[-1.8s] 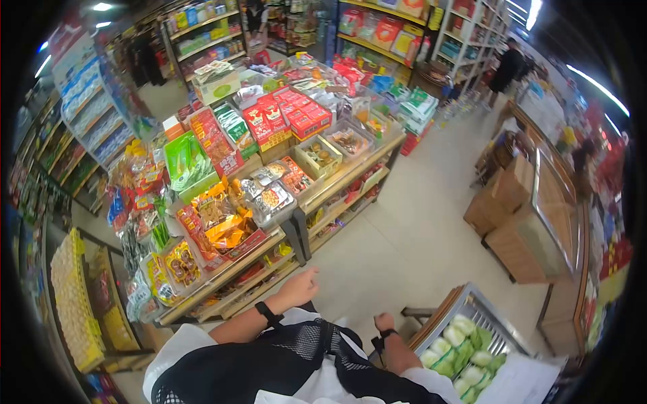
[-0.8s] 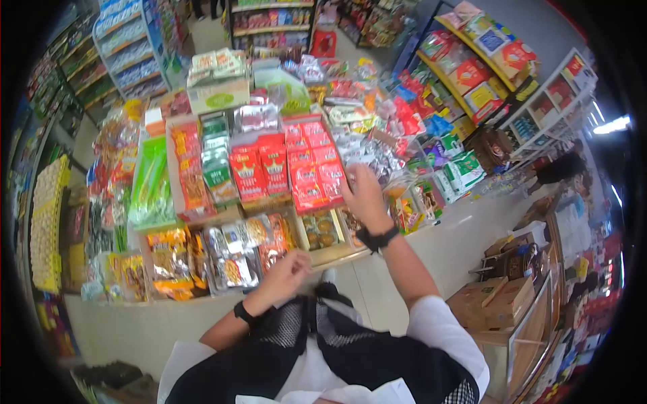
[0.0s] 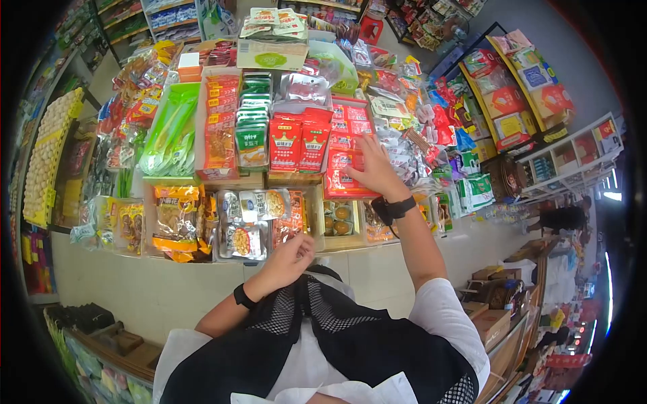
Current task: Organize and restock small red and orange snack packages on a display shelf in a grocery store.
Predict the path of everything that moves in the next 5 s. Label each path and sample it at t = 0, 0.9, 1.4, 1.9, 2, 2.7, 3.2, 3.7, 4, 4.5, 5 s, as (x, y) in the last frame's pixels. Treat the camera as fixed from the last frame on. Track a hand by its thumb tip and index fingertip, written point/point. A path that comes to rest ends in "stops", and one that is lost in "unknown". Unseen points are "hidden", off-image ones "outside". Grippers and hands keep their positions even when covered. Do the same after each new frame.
left hand: (310, 250)/(310, 241) (292, 270)/(293, 266) (282, 268)/(281, 261) (276, 274)/(276, 268) (274, 276)/(274, 270) (270, 281)/(271, 275) (275, 286)/(277, 279) (283, 283)/(284, 276) (293, 282)/(294, 276) (323, 262)/(323, 253) (369, 182)/(372, 163)
right hand: (346, 167)/(360, 138) (335, 172)/(346, 149) (347, 185)/(348, 156) (358, 174)/(358, 139) (357, 176)/(356, 141) (352, 178)/(350, 159) (356, 183)/(354, 156) (372, 170)/(366, 156) (391, 177)/(383, 145) (389, 217)/(387, 223) (398, 250)/(397, 256)

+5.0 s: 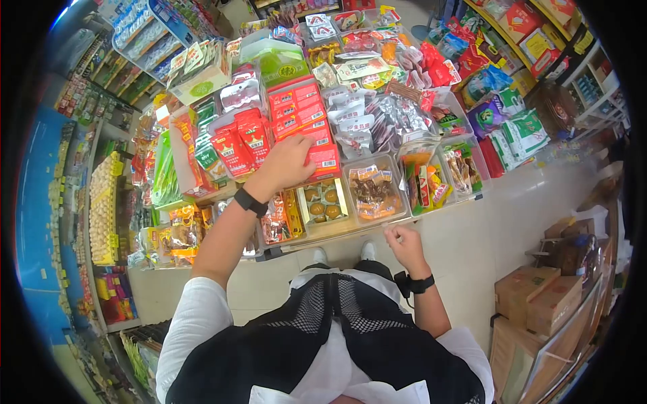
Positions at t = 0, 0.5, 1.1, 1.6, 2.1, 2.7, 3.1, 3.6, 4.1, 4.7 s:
first bunch of red snack packets: (318, 160) (312, 163) (312, 163) (379, 200) (361, 195) (363, 200) stops
left hand: (312, 160)/(313, 138) (312, 170)/(311, 144) (309, 173)/(301, 151) (366, 204)/(365, 192) (313, 163)/(311, 148) (318, 166)/(318, 130) (313, 165)/(315, 126) (320, 156)/(325, 141) unknown
right hand: (386, 229)/(390, 235) (366, 216)/(372, 218) (364, 206)/(362, 200) (382, 197)/(379, 190) (370, 186)/(381, 179) (339, 146)/(344, 143) (318, 104)/(321, 99) (300, 70)/(303, 67) unknown

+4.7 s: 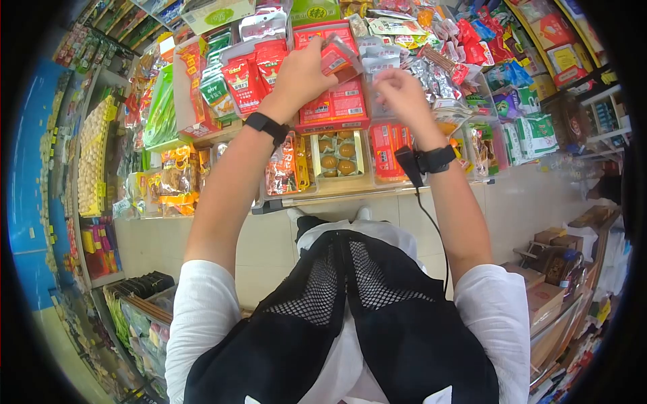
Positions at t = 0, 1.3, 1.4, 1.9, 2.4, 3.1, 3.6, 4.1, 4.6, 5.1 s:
second bunch of red snack packets: (337, 61) (363, 140) (369, 142) (382, 149) (383, 175) (360, 173) (405, 139) (393, 139) (391, 153) (391, 153)
left hand: (333, 77)/(323, 44) (338, 114)/(360, 111) (343, 115)/(366, 113) (361, 128)/(382, 129) (371, 163)/(379, 158) (349, 163)/(354, 152) (399, 141)/(400, 131) (343, 184)/(341, 174) (297, 201)/(297, 198) (263, 188)/(267, 187)
right hand: (374, 79)/(376, 78) (382, 128)/(379, 114) (382, 132)/(381, 118) (407, 136)/(408, 128) (426, 153)/(434, 145) (401, 160)/(404, 155) (436, 157)/(437, 146) (384, 157)/(395, 140) (327, 86)/(320, 40) (329, 85)/(301, 39)

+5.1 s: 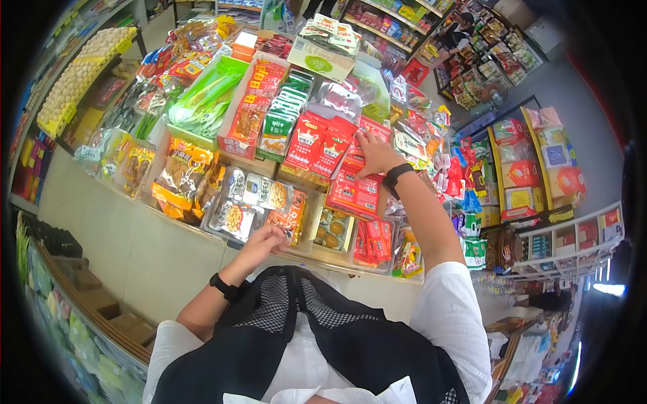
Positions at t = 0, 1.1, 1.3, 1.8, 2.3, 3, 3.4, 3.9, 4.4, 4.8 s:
third bunch of red snack packets: (359, 149) (370, 155) (370, 155) (369, 153) (412, 189) (376, 230) stops
left hand: (279, 235)/(283, 236) (230, 221)/(233, 222) (236, 226)/(240, 226) (238, 229)/(242, 231) (249, 230)/(252, 233) (306, 239)/(309, 242) (353, 223)/(356, 221) (357, 199)/(374, 168) (354, 202)/(364, 174) (362, 183)/(371, 163)
right hand: (359, 176)/(359, 129) (362, 162)/(361, 136) (363, 164)/(360, 137) (371, 154)/(363, 135) (401, 192)/(415, 171) (379, 240)/(394, 226) (363, 235)/(391, 224) (369, 240)/(393, 226) (366, 243)/(379, 230) (368, 243)/(378, 231)

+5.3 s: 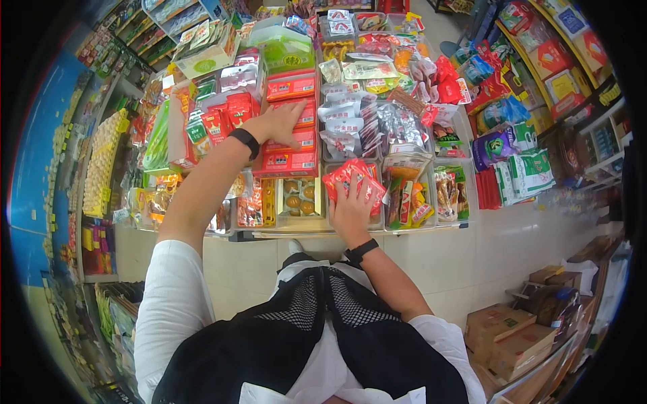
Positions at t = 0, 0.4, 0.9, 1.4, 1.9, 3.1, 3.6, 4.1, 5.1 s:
fourth bunch of red snack packets: (297, 118) (301, 118) (301, 119) (299, 116) (298, 122) (216, 211) (235, 196) (223, 203) (270, 220)
left hand: (295, 143)/(304, 96) (294, 145)/(305, 110) (292, 156)/(302, 112) (293, 154)/(299, 114) (291, 152)/(301, 117) (213, 202)/(220, 191) (229, 193)/(226, 180) (204, 198)/(214, 187) (251, 213)/(264, 204)
right hand: (334, 199)/(340, 180) (334, 198)/(340, 180) (334, 199)/(340, 180) (334, 199)/(340, 180) (334, 199)/(340, 180) (331, 204)/(339, 182) (226, 209)/(237, 186) (223, 205)/(229, 194) (276, 219)/(278, 213)

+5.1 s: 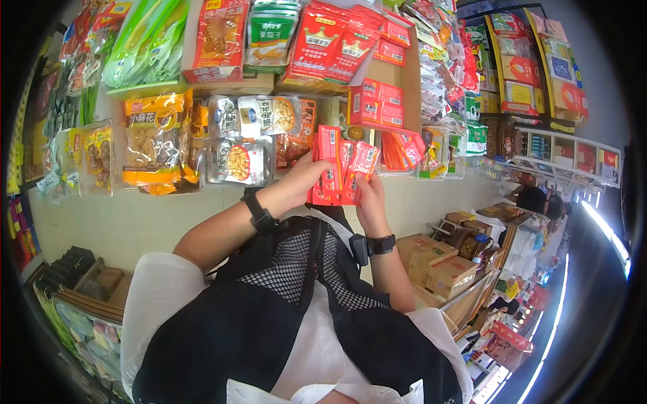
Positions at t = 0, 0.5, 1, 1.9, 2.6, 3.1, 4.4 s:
third bunch of red snack packets: (407, 146) (407, 146) (407, 146) (403, 133) (407, 138) (410, 143) (450, 144)
fourth bunch of red snack packets: (342, 168) (352, 144) (360, 143) stops
left hand: (332, 162)/(337, 149) (350, 139)/(340, 122) (357, 139)/(355, 125) (387, 178)/(383, 163) (396, 168)/(388, 142) (395, 172)/(389, 143) (438, 132)/(449, 134)
right hand: (359, 169)/(354, 161) (368, 137)/(378, 123) (409, 169)/(406, 157) (399, 143)/(417, 123) (402, 139)/(410, 128) (410, 142)/(416, 135) (450, 138)/(453, 128)

